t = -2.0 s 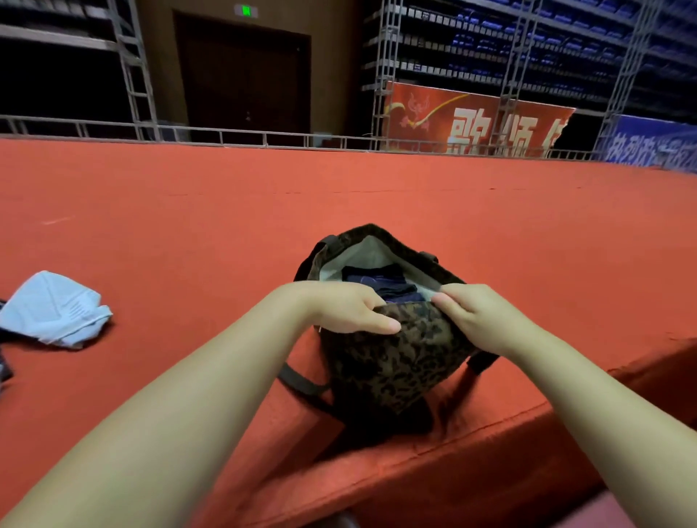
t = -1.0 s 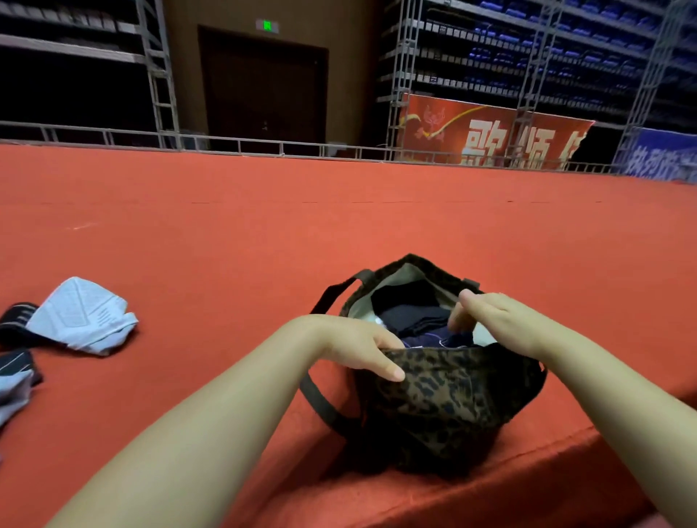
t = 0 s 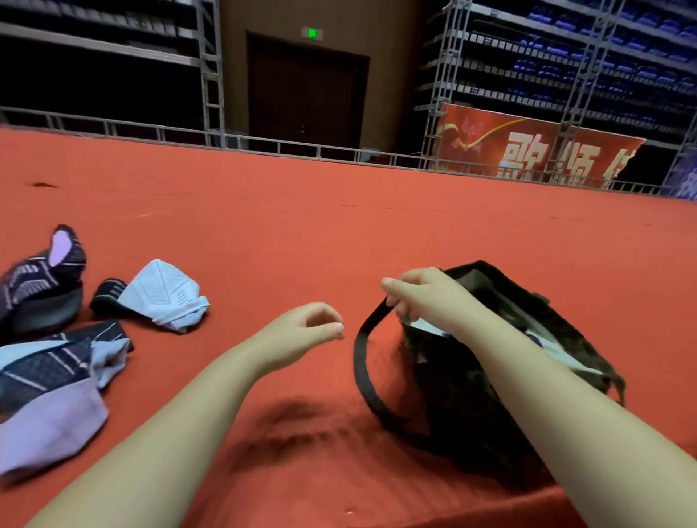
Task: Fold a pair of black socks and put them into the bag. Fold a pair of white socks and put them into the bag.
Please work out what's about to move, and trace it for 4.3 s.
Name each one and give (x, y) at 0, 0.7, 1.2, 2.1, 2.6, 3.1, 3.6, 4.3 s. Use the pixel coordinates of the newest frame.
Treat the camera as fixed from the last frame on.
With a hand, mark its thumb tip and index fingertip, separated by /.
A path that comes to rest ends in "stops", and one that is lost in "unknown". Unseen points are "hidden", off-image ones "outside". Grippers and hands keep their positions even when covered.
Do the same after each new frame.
leopard-print tote bag: (495, 365) (467, 355) stops
white patterned sock: (163, 296) (163, 296) (165, 293) (189, 374) (198, 349) (210, 336) (217, 340) (199, 392)
left hand: (346, 328)/(347, 329) (171, 328)/(173, 334) (164, 326)/(163, 329) (191, 349)/(213, 359) (169, 335)/(146, 342) (169, 327)/(167, 332) (162, 333)/(160, 337) (154, 327)/(144, 328)
right hand: (381, 279)/(387, 306) (215, 314)/(215, 316) (181, 318)/(193, 322) (186, 349)/(188, 344) (229, 324)/(231, 339) (248, 312)/(243, 328) (256, 319)/(248, 328) (209, 367)/(201, 370)

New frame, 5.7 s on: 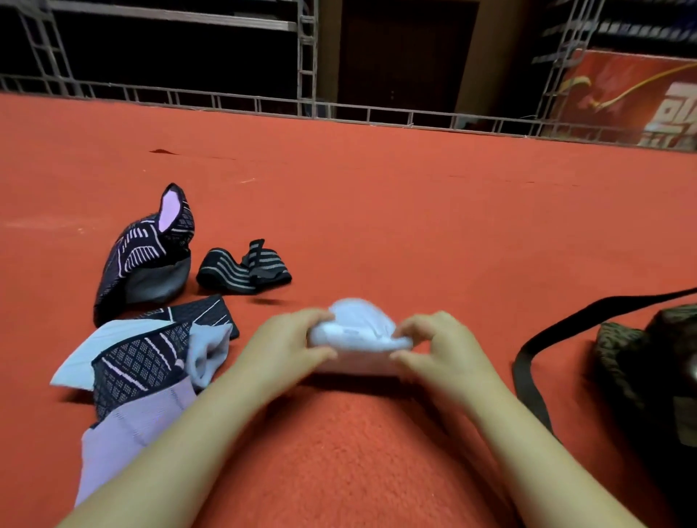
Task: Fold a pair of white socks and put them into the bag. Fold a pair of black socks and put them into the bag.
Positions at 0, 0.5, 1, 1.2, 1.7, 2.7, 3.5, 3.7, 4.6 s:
white patterned sock: (358, 335) (365, 387) (363, 415) (361, 418) (472, 385) outside outside hidden hidden
black sock with purple lining: (138, 401) (138, 401) (138, 401) (138, 401) (138, 401) (138, 401) (138, 401) (138, 401) (355, 402)
left hand: (339, 352)/(338, 315) (342, 399)/(335, 393) (343, 395)/(315, 403) (345, 412)/(329, 399) (430, 364)/(421, 360) outside (414, 447)/(407, 459) (289, 473)/(281, 494) (345, 416)/(331, 402)
right hand: (392, 358)/(389, 342) (391, 394)/(409, 396) (388, 389)/(399, 387) (378, 398)/(408, 414) (507, 384)/(521, 351) outside (465, 419)/(474, 426) (345, 446)/(357, 464) (365, 359)/(372, 354)

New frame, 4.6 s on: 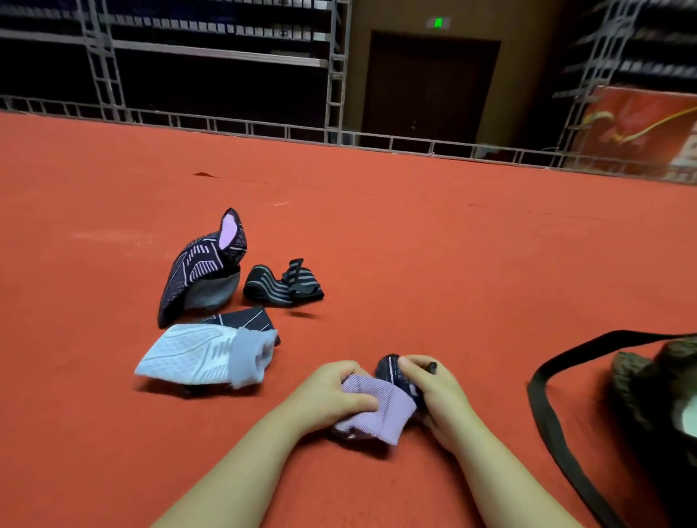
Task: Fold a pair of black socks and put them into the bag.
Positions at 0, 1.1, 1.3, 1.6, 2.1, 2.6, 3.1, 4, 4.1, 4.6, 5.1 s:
black sock with purple lining: (383, 401) (372, 385) (368, 371) (393, 370) (387, 384) (374, 395) (362, 395) (396, 369) (393, 371) (388, 373) (391, 383)
left hand: (378, 408)/(366, 395) (363, 344)/(349, 348) (360, 354)/(352, 332) (376, 358)/(376, 358) (383, 362)/(387, 354) (375, 366)/(369, 331) (336, 316)/(351, 343) (376, 371)/(372, 352) (374, 367)/(368, 348) (352, 327)/(354, 326) (343, 324)/(343, 341)
right hand: (395, 362)/(400, 359) (371, 385)/(385, 391) (386, 367)/(398, 377) (404, 342)/(404, 368) (412, 338)/(359, 349) (389, 365)/(380, 381) (383, 368)/(387, 394) (424, 337)/(393, 342) (423, 338)/(392, 343) (422, 338)/(398, 350) (425, 340)/(395, 357)

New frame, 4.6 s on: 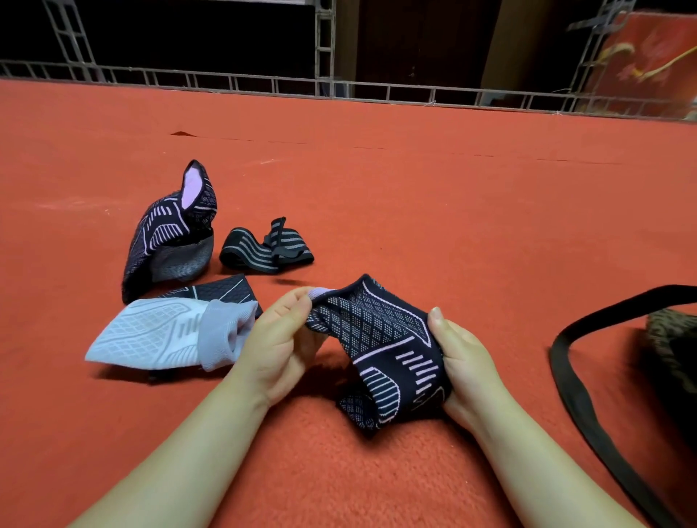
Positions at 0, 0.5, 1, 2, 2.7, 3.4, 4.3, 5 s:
black sock with purple lining: (387, 351) (390, 361) (388, 363) (388, 261) (385, 365) (379, 392) outside outside
left hand: (335, 302)/(341, 300) (328, 298)/(329, 318) (299, 275)/(310, 281) (368, 267)/(367, 262) (380, 415)/(380, 361) (359, 369)/(342, 369) (653, 307)/(648, 303) outside
right hand: (427, 310)/(398, 325) (430, 312)/(394, 333) (426, 343)/(387, 326) (402, 266)/(420, 214) (408, 380)/(411, 362) (396, 351)/(424, 354) outside outside

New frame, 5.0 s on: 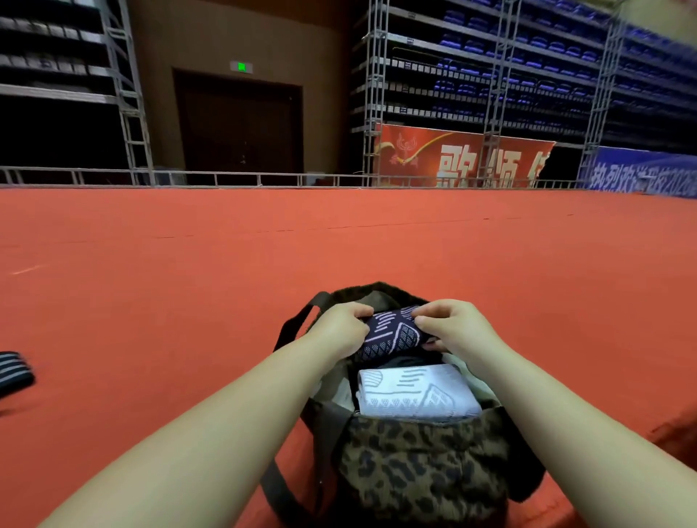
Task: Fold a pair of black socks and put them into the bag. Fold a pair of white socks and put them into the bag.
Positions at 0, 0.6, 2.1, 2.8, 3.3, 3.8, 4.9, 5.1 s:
leopard-print tote bag: (414, 425) (412, 420) (382, 385) stops
white sock with gray cuff: hidden hidden outside (54, 494) (76, 458) (19, 493) (60, 470) (61, 463)
left hand: (364, 320)/(374, 304) (366, 314)/(369, 314) outside outside (31, 472)/(21, 480) (16, 436)/(19, 464) (38, 446)/(32, 456) (0, 435)/(27, 430)
right hand: (417, 320)/(410, 318) (405, 302)/(409, 324) outside (57, 438)/(72, 453) (126, 417)/(121, 432) (20, 474)/(66, 493) (52, 442)/(45, 466) (74, 429)/(69, 449)

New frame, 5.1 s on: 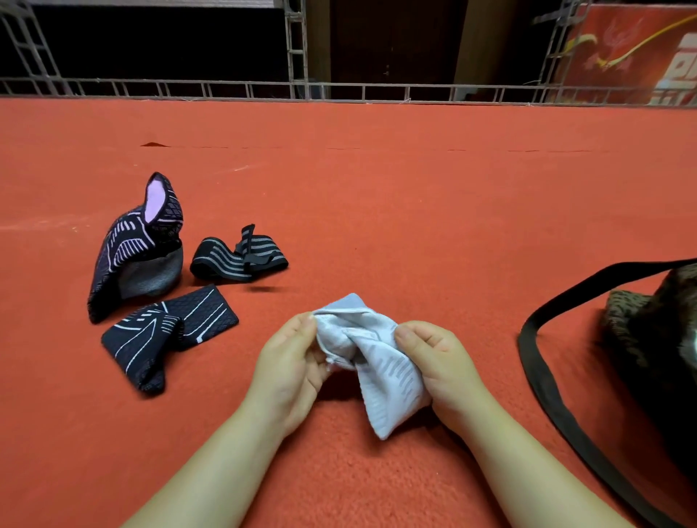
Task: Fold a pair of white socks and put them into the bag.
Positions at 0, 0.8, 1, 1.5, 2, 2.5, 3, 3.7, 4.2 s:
white sock with gray cuff: (372, 359) (364, 402) (360, 396) (389, 355) (377, 404) (387, 383) (361, 264) (365, 433) (370, 468)
left hand: (318, 316)/(338, 318) (323, 307)/(323, 342) (298, 297)/(297, 334) (318, 314)/(329, 321) (259, 287)/(288, 296) (356, 353)/(334, 302) (339, 268)/(329, 207) (331, 437)/(323, 439) (345, 440)/(325, 434)
right hand: (391, 331)/(383, 349) (381, 359)/(387, 375) (377, 353)/(382, 370) (428, 309)/(392, 315) (379, 343)/(364, 358) (404, 318)/(407, 313) (402, 270)/(402, 229) (413, 457)/(411, 451) (400, 447)/(414, 440)

